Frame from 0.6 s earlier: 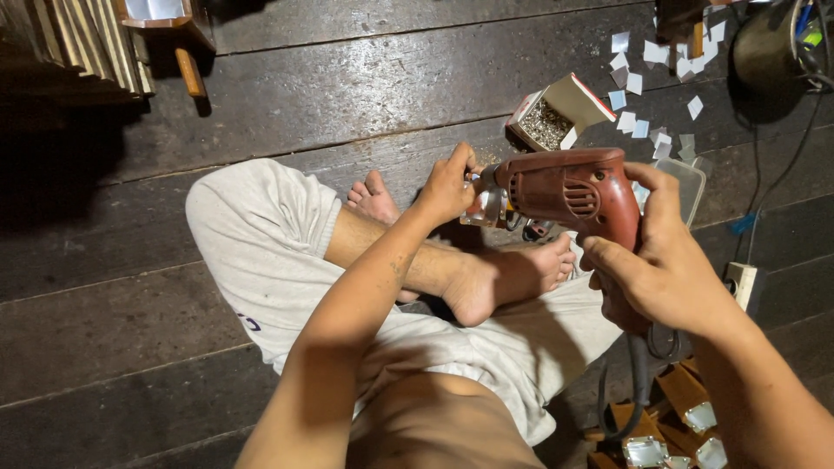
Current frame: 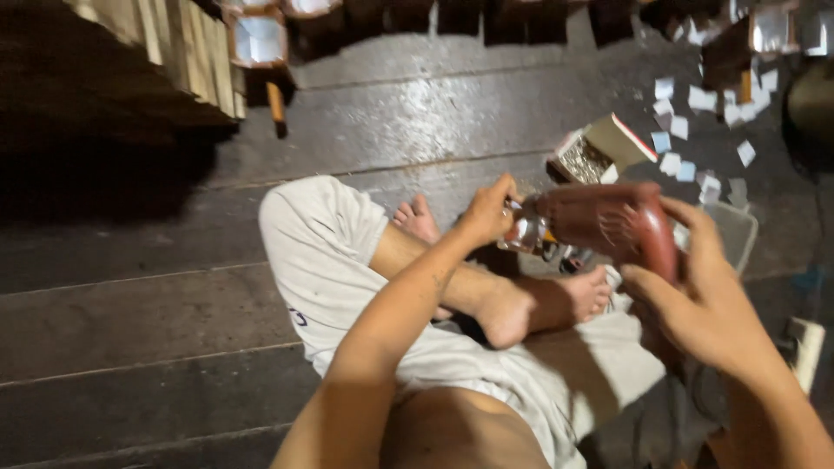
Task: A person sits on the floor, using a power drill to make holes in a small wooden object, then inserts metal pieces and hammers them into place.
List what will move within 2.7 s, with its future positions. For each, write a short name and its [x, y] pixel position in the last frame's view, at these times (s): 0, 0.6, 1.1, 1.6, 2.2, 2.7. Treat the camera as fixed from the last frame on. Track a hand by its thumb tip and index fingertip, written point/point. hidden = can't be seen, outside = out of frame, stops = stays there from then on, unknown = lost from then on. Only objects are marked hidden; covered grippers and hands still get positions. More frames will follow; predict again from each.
red power drill: [610, 224] [655, 357] [667, 393] [630, 422] stops
left hand: [510, 210]/[514, 197] [526, 219]/[517, 202] [519, 210]/[510, 201] stops

